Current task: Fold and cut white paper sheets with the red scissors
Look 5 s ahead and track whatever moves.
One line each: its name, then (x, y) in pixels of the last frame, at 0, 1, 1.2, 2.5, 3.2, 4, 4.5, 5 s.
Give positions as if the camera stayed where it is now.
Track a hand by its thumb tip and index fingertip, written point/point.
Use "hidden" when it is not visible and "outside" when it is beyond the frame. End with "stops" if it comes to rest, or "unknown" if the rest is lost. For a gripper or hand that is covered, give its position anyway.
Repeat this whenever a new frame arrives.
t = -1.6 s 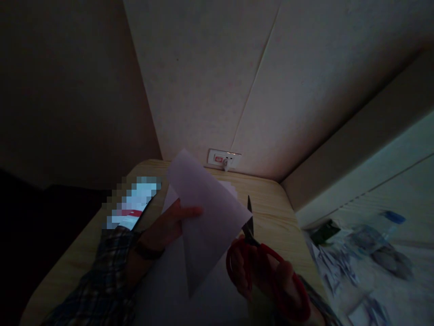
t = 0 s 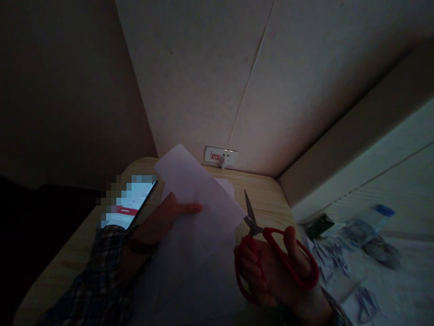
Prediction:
red-handled scissors: (262, 235) (323, 241) (284, 262) (274, 216) (260, 257) (253, 249) (265, 252) (274, 254)
folded white paper sheet: (198, 210) (192, 205) (193, 208) (198, 195) (189, 186) (197, 193) (202, 198) (204, 191)
left hand: (204, 204)/(200, 189) (197, 196)/(193, 182) (198, 199)/(195, 186) (206, 205)/(201, 190) (195, 195)/(190, 180) unknown
right hand: (289, 221)/(257, 262) (368, 239)/(316, 262) (331, 259)/(281, 303) (253, 224)/(256, 224) (278, 251)/(245, 281) (278, 242)/(244, 276) (296, 239)/(258, 285) unknown

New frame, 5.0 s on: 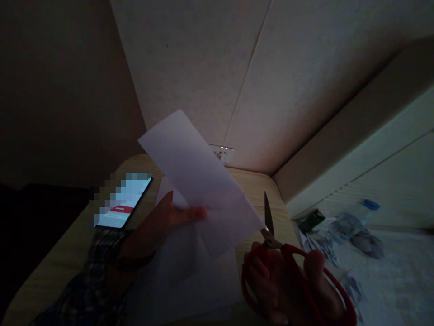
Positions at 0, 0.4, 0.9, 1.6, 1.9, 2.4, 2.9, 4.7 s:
red-handled scissors: (271, 248) (278, 250) (322, 241) (270, 206) (276, 205) (249, 202) (266, 196) (226, 242)
folded white paper sheet: (202, 188) (200, 188) (178, 182) (201, 199) (202, 207) (205, 224) (214, 180) (180, 191)
left hand: (212, 210)/(206, 193) (211, 211)/(203, 193) (181, 198)/(178, 185) (202, 214)/(198, 199) unknown

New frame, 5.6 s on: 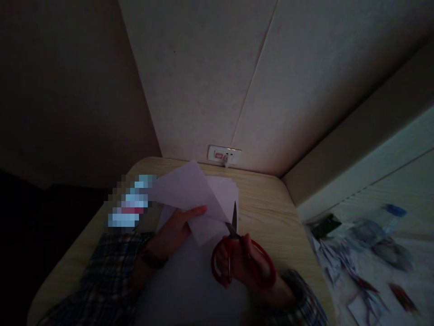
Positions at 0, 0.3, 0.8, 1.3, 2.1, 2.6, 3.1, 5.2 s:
red-handled scissors: (236, 241) (236, 244) (236, 240) (247, 246) (252, 264) (261, 248) (263, 249) (259, 254)
folded white paper sheet: (192, 199) (197, 201) (198, 203) (202, 208) (202, 224) (204, 216) (200, 211) (172, 187)
left hand: (207, 207)/(207, 203) (209, 209)/(207, 209) (213, 229)/(221, 217) (236, 214)/(232, 221) (242, 234)/(239, 240) (219, 231)/(219, 257) (220, 236)/(232, 240) (213, 199)/(215, 201)
right hand: (249, 229)/(225, 259) (245, 227)/(227, 254) (245, 226)/(228, 250) (254, 235)/(238, 261) (263, 256)/(249, 296) (270, 237)/(252, 263) (271, 240)/(255, 268) (275, 262)/(239, 265)

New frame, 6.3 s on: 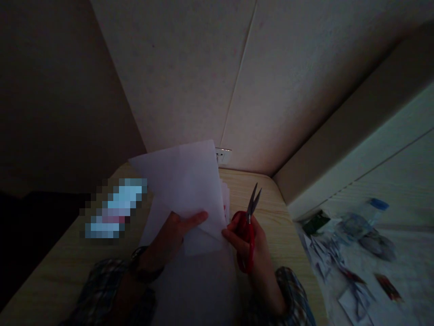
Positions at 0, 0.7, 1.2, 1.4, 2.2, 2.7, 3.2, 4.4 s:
red-handled scissors: (248, 222) (252, 214) (264, 199) (269, 192) (232, 218) (230, 225) (228, 225) (216, 263)
folded white paper sheet: (191, 188) (200, 197) (210, 200) (209, 196) (179, 183) (173, 182) (163, 183) (163, 182)
left hand: (207, 210)/(208, 206) (213, 221)/(207, 205) (216, 228)/(211, 210) (213, 226)/(210, 207) (200, 205)/(194, 194) (195, 203)/(191, 197) (193, 201)/(187, 193) (178, 190)/(173, 183)
right hand: (222, 230)/(235, 227) (227, 223)/(240, 216) (235, 204)/(248, 200) (243, 195)/(256, 194) (209, 225)/(222, 223) (206, 234)/(220, 230) (208, 234)/(220, 231) (230, 263)/(203, 298)

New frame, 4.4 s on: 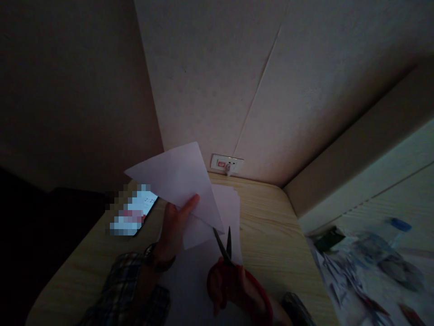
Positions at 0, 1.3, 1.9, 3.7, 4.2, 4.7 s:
red-handled scissors: (230, 267) hidden (252, 232) (234, 263) (234, 257) (232, 254)
folded white paper sheet: (183, 186) (178, 182) (193, 188) (182, 182) stops
left hand: (197, 195)/(191, 187) (197, 195)/(190, 193) (206, 201)/(198, 193) (202, 197)/(198, 196) stops

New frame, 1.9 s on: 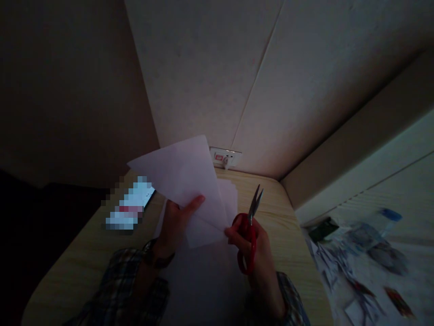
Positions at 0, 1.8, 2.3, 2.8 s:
red-handled scissors: (250, 225) (232, 254) (232, 249) (230, 246)
folded white paper sheet: (190, 182) (179, 176) stops
right hand: (226, 228)/(236, 230) (242, 247)/(222, 280) (245, 241)/(219, 269) (241, 238)/(218, 269)

